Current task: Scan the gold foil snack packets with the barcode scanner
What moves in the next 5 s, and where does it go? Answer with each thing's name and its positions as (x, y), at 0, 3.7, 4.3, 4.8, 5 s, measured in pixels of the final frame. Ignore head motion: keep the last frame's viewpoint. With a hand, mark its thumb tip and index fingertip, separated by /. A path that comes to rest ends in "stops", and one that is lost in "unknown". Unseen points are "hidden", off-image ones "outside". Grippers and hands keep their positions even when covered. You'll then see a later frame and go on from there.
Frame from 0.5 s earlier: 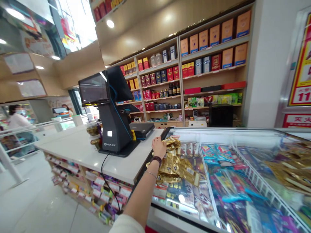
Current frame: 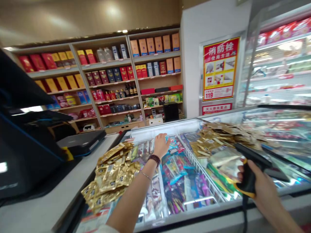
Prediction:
black and yellow barcode scanner: (250, 170) (256, 169) (270, 170) stops
left hand: (168, 139)/(168, 135) (142, 152)/(142, 145) (201, 140)/(195, 136) unknown
right hand: (243, 157)/(243, 162) (247, 159)/(246, 161) (264, 161)/(260, 164) (263, 161)/(261, 165) (262, 161)/(260, 164)

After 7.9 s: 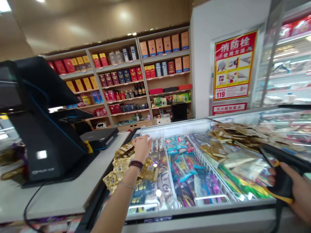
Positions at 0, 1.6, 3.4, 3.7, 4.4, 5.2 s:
black and yellow barcode scanner: hidden (220, 162) (221, 158) (262, 162) (282, 168) (276, 167)
gold foil snack packet: (217, 150) (173, 145) hidden hidden hidden hidden
gold foil snack packet: hidden (211, 155) (211, 155) (211, 155) (211, 155) (192, 147)
left hand: (150, 139)/(150, 138) (166, 141)/(165, 143) (150, 149)/(155, 140) (152, 154)/(156, 154) (215, 152)/(206, 146) (187, 146)/(185, 146)

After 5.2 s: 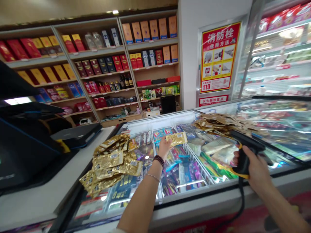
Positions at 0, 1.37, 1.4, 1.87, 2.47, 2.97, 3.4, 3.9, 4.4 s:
black and yellow barcode scanner: (244, 151) (173, 152) (173, 152) (202, 153) (243, 154) (253, 156) (256, 156) (249, 156) (202, 150)
gold foil snack packet: hidden hidden hidden hidden hidden hidden (202, 124) (184, 134) (163, 135)
right hand: (235, 145)/(238, 148) (162, 156)/(171, 163) (162, 156)/(170, 163) unknown

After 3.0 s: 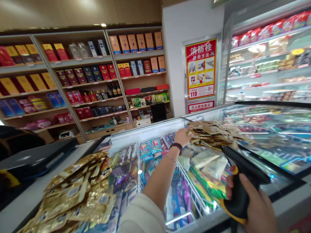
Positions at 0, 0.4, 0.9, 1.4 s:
black and yellow barcode scanner: (243, 180) (246, 180) (238, 180) (182, 177)
gold foil snack packet: hidden (189, 135) (168, 149) (144, 153)
left hand: (191, 135)/(188, 132) (187, 139)/(185, 138) (164, 151)/(165, 148) (134, 159)/(137, 153)
right hand: (232, 174)/(232, 172) (233, 174)/(235, 175) (227, 174)/(230, 173) (170, 176)/(178, 184)

